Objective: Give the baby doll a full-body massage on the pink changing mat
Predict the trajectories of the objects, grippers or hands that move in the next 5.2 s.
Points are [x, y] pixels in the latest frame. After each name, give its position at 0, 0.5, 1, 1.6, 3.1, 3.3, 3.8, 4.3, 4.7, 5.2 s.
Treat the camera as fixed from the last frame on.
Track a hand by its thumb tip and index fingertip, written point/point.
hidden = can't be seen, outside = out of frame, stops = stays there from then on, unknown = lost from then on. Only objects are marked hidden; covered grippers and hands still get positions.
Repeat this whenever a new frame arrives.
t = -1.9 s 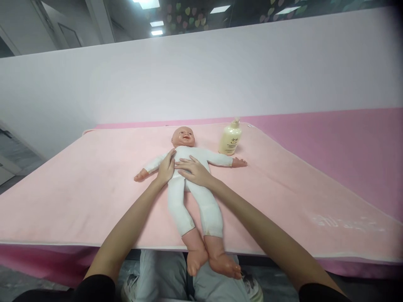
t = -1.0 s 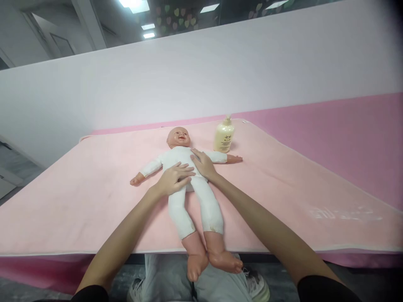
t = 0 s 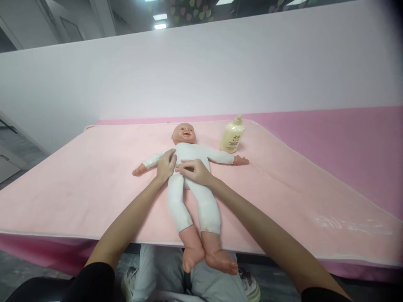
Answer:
left hand: [176, 156]/[177, 150] [186, 168]/[194, 168] [177, 158]/[171, 150] [160, 158]/[151, 156] [136, 161]/[136, 154] [136, 161]/[137, 155] [136, 160]/[138, 155] [137, 160]/[138, 154] [140, 157]/[137, 152] [163, 151]/[145, 143]
right hand: [182, 167]/[179, 172] [195, 152]/[196, 146] [184, 165]/[176, 160] [223, 149]/[226, 155] [238, 153]/[236, 158] [238, 153]/[236, 158] [239, 154]/[236, 159] [237, 153]/[235, 158] [243, 148]/[236, 152] [211, 152]/[226, 148]

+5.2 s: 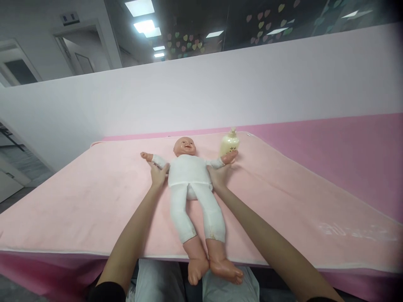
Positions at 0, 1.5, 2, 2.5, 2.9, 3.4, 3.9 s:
right hand: [211, 164]/[225, 159] [221, 162]/[236, 153] [208, 168]/[201, 158] [222, 164]/[230, 159] [213, 167]/[217, 153] [210, 172]/[204, 160] [221, 163]/[230, 159]

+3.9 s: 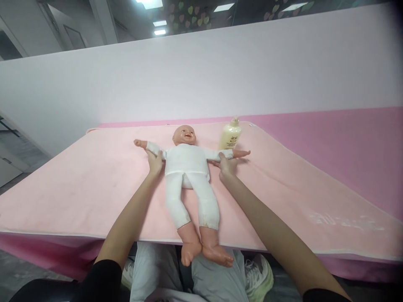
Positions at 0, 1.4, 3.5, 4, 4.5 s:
left hand: [162, 151]/[151, 142] [165, 155]/[160, 140] [165, 157]/[172, 144] [164, 155]/[161, 143] [140, 152]/[136, 150]
right hand: [219, 152]/[229, 149] [215, 154]/[224, 139] [211, 158]/[207, 142] [212, 159]/[214, 147] [237, 154]/[240, 154]

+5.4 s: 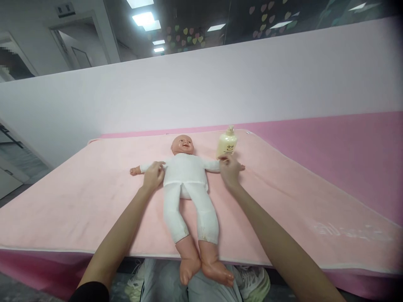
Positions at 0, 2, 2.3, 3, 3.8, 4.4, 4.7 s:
left hand: [161, 169]/[165, 164] [166, 156]/[167, 154] [165, 158]/[168, 161] [163, 169]/[159, 167] [162, 161]/[164, 166] [162, 160]/[160, 169] [161, 166]/[162, 160]
right hand: [222, 163]/[218, 159] [196, 155]/[197, 160] [195, 156]/[195, 159] [203, 168]/[199, 165] [198, 160]/[199, 162] [199, 159]/[199, 164] [201, 166]/[201, 165]

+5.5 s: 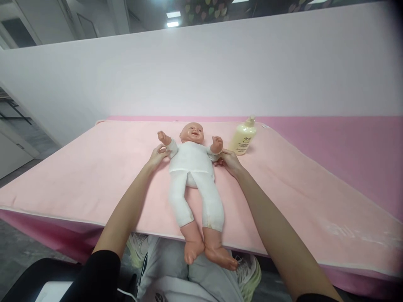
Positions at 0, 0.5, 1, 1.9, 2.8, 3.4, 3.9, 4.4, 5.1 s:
right hand: [215, 155]/[213, 152] [210, 147]/[211, 155] [211, 152]/[211, 153] [214, 156]/[213, 152] [209, 151]/[211, 155] [216, 160]/[216, 160] [212, 150]/[212, 154] [210, 147]/[211, 154] [217, 159]/[214, 157]

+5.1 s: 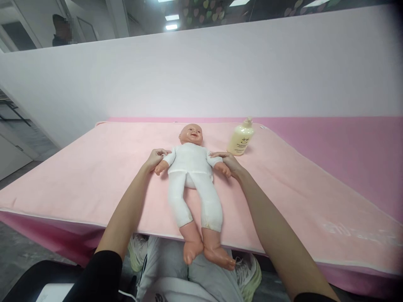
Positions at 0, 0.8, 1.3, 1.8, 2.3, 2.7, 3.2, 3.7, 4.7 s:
left hand: [168, 158]/[167, 156] [171, 147]/[169, 154] [173, 153]/[173, 151] [167, 159]/[172, 155] [174, 153]/[174, 153] [172, 148]/[171, 150] [174, 153]/[174, 149] [168, 157]/[170, 154] [172, 148]/[173, 151]
right hand: [216, 160]/[213, 158] [209, 149]/[210, 155] [209, 155]/[210, 156] [216, 160]/[214, 160] [214, 156]/[213, 155] [209, 149]/[210, 155] [210, 154]/[210, 155] [213, 160]/[211, 156] [210, 151]/[213, 156]

